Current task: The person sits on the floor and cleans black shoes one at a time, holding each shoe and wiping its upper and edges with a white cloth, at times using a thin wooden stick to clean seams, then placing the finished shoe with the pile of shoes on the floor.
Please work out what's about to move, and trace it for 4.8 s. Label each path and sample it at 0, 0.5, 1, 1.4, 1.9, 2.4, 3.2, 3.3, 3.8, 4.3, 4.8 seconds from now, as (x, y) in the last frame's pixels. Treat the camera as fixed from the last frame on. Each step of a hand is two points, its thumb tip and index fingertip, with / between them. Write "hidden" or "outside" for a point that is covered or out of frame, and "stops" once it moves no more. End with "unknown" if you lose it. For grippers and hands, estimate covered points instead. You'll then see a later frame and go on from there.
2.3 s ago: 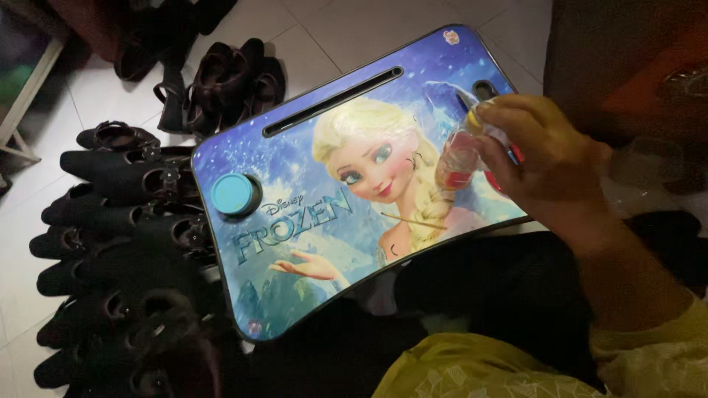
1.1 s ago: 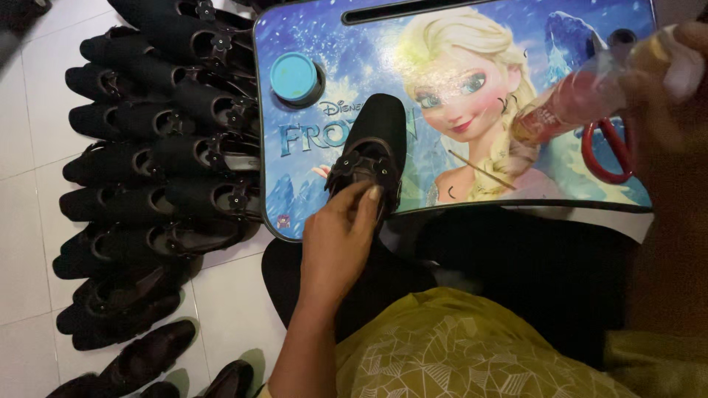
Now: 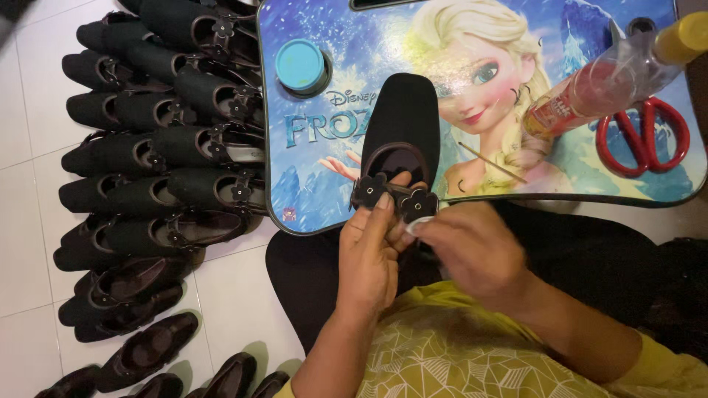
small white cloth: (420, 226) (467, 231) (423, 234) (422, 248) (407, 238) (418, 271) (435, 322) (415, 249) (431, 195) (418, 196) (426, 204)
black shoe with flower strap: (400, 171) (393, 173) (381, 180) (390, 188) (371, 174) (370, 178) (379, 171) (384, 167) (392, 167) (400, 164) (414, 162)
left hand: (383, 200)/(403, 182) (354, 200)/(377, 181) (341, 205)/(357, 187) (349, 207)/(366, 189) (333, 196)/(347, 174) (334, 189)/(346, 170) (345, 170)/(364, 151) (355, 165)/(378, 150) (335, 238)/(356, 231) (374, 216)/(408, 205) (395, 226)/(420, 245)
right hand: (433, 234)/(427, 221) (470, 213)/(468, 204) (429, 246)/(428, 238) (423, 259)/(415, 254) (412, 251)/(408, 240) (413, 300)/(403, 295) (415, 306)/(406, 299) (427, 264)/(419, 254) (443, 204)/(442, 191) (388, 269)/(383, 207) (404, 206)/(413, 182)

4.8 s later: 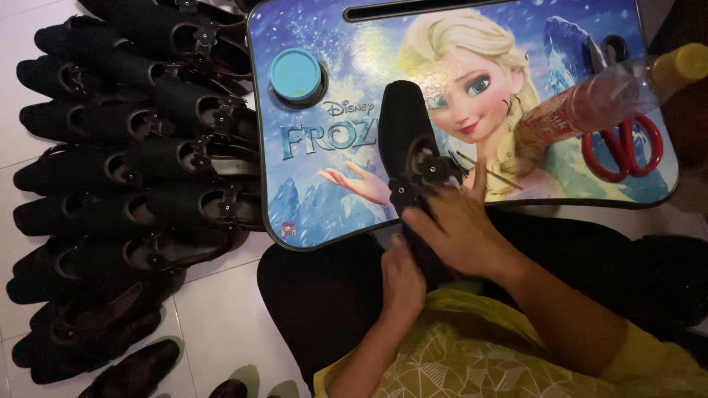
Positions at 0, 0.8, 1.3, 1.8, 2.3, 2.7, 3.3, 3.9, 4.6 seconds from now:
small white cloth: (433, 215) (440, 223) (487, 244) (590, 215) (516, 223) (511, 237) (461, 220) (543, 205) (470, 259)
black shoe with flower strap: (418, 175) (428, 180) (468, 171) (477, 222) (462, 289) (430, 299) (416, 263) (437, 216) (426, 182)
left hand: (397, 237)/(419, 253) (388, 226)/(400, 245) (443, 249)/(414, 204) (429, 270)/(426, 233) (422, 287)/(437, 278) (418, 310)/(417, 280) (408, 269)/(442, 286) (401, 252)/(420, 248) (395, 227)/(411, 221)
right hand: (410, 217)/(414, 193) (445, 259)/(443, 258) (478, 254)/(487, 232) (586, 233)/(595, 238) (532, 202)/(536, 191) (525, 218)/(532, 205) (463, 256)/(458, 245) (544, 186)/(553, 166) (473, 297)/(463, 276)

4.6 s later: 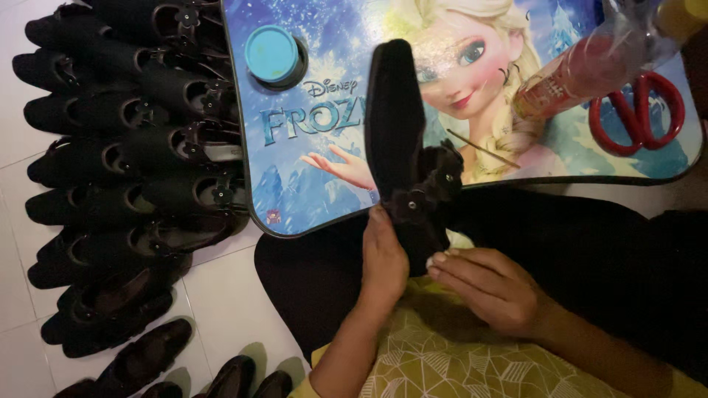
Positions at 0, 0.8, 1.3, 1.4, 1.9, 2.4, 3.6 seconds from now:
small white cloth: (451, 245) (457, 245) (488, 278) hidden hidden hidden (470, 229)
black shoe with flower strap: (407, 164) (383, 172) (372, 207) (411, 227) (683, 326) (664, 326) hidden
left hand: (378, 212)/(399, 203) (349, 196)/(397, 173) (351, 240)/(361, 215) (385, 239)/(397, 220) (600, 308)/(612, 275) (406, 241)/(413, 227) (457, 232)/(460, 209)
right hand: (454, 285)/(441, 264) (429, 271)/(430, 263) (511, 300)/(501, 289) (524, 332)/(516, 316) (571, 381)/(592, 373) (568, 337)/(581, 326) (481, 223)/(481, 215)

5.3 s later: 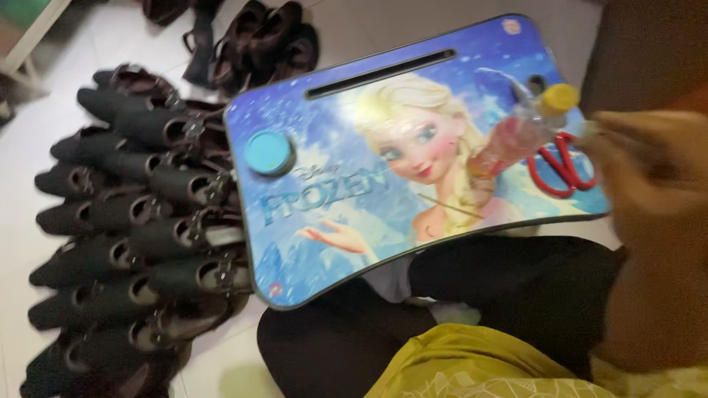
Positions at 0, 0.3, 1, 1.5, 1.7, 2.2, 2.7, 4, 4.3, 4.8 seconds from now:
plastic bottle with yellow cap and red label: (518, 135) (518, 135) (518, 135) (574, 162) (550, 179) (505, 138) (507, 156) stops
small white cloth: (586, 135) (604, 116) (563, 114) (602, 188) (581, 200) (549, 121) (553, 184) (422, 303) (444, 377) (451, 344)
black shoe with flower strap: hidden (199, 284) (366, 239) (360, 245) (362, 247) (425, 282) (427, 283) (436, 318) (436, 319) (428, 321)
left hand: (194, 392)/(167, 377) (207, 305)/(216, 272) (370, 244)/(362, 201) (343, 187)/(318, 177) (344, 192)/(338, 183) (436, 285)/(407, 227) (444, 280)/(420, 238) (398, 240)/(409, 233) (395, 242)/(404, 239) (379, 249)/(389, 237)
right hand: (583, 138)/(600, 125) (609, 114)/(624, 106) (546, 124)/(556, 103) (614, 120)/(584, 125) (610, 141)/(600, 147) (541, 136)/(559, 110) (562, 171)/(565, 150) (437, 299)/(427, 289) (469, 389)/(457, 379) (474, 356)/(469, 345)

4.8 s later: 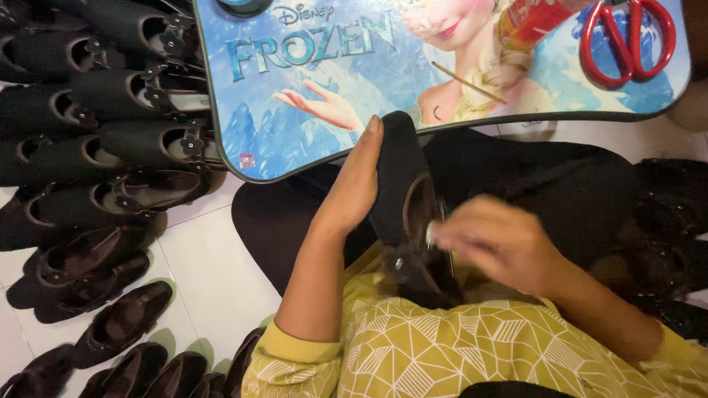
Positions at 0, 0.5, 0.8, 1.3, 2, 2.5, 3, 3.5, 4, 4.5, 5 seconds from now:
small white cloth: (433, 234) (499, 179) (457, 205) (454, 129) (466, 214) (457, 189) (448, 163) (463, 166) (479, 169) (467, 223) (491, 202)
black shoe with flower strap: (412, 212) (391, 202) (399, 199) (445, 219) (391, 163) (424, 130) (411, 121) (452, 108) (389, 91) (361, 94) (401, 91)
left hand: (370, 127)/(384, 120) (324, 164)/(402, 144) (335, 139)/(414, 131) (391, 156)/(456, 158) (328, 176)/(382, 152) (363, 158)/(409, 146) (351, 137)/(378, 116) (386, 132)/(395, 162) (315, 112)/(376, 102) (267, 150)/(349, 88) (314, 112)/(393, 93)
right hand: (454, 248)/(451, 237) (503, 174)/(504, 161) (468, 203)/(469, 190) (464, 134)/(472, 116) (478, 221)/(481, 208) (431, 259)/(430, 177) (445, 269)/(420, 206) (452, 244)/(459, 244) (536, 182)/(529, 173) (481, 206)/(512, 205) (494, 205)/(495, 186)

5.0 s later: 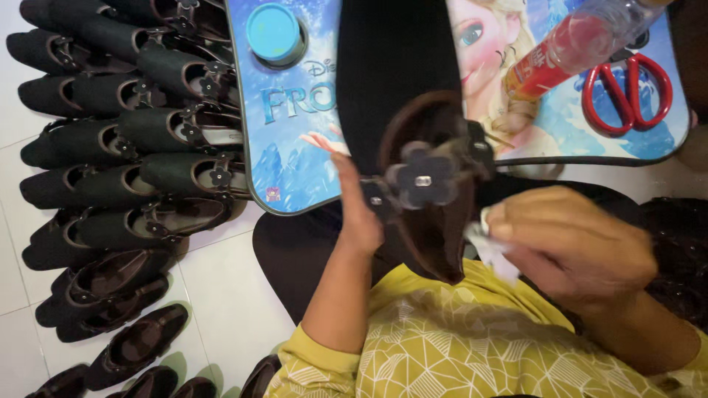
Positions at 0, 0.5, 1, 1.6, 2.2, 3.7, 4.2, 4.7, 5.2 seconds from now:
small white cloth: (492, 245) (469, 237) (448, 229) (455, 208) (432, 193) (493, 199) (440, 201) (449, 237) (427, 247)
black shoe with flower strap: (412, 138) (482, 145) (369, 120) (355, 124) (351, 122) (397, 142) (409, 134) (394, 140) (394, 159)
left hand: (333, 156)/(404, 139) (411, 148)/(419, 132) (314, 128)/(319, 112) (285, 134)/(321, 96) (339, 161)/(310, 147) (376, 147)/(396, 123) (356, 125)/(425, 101) (354, 151)/(434, 143) (349, 181)/(418, 178)
right hand: (496, 248)/(495, 232) (467, 289)/(464, 275) (448, 270)/(431, 249) (465, 220)/(466, 210) (438, 199)/(437, 190) (497, 170)/(494, 161) (443, 194)/(448, 181) (450, 219)/(449, 207) (436, 249)/(431, 235)

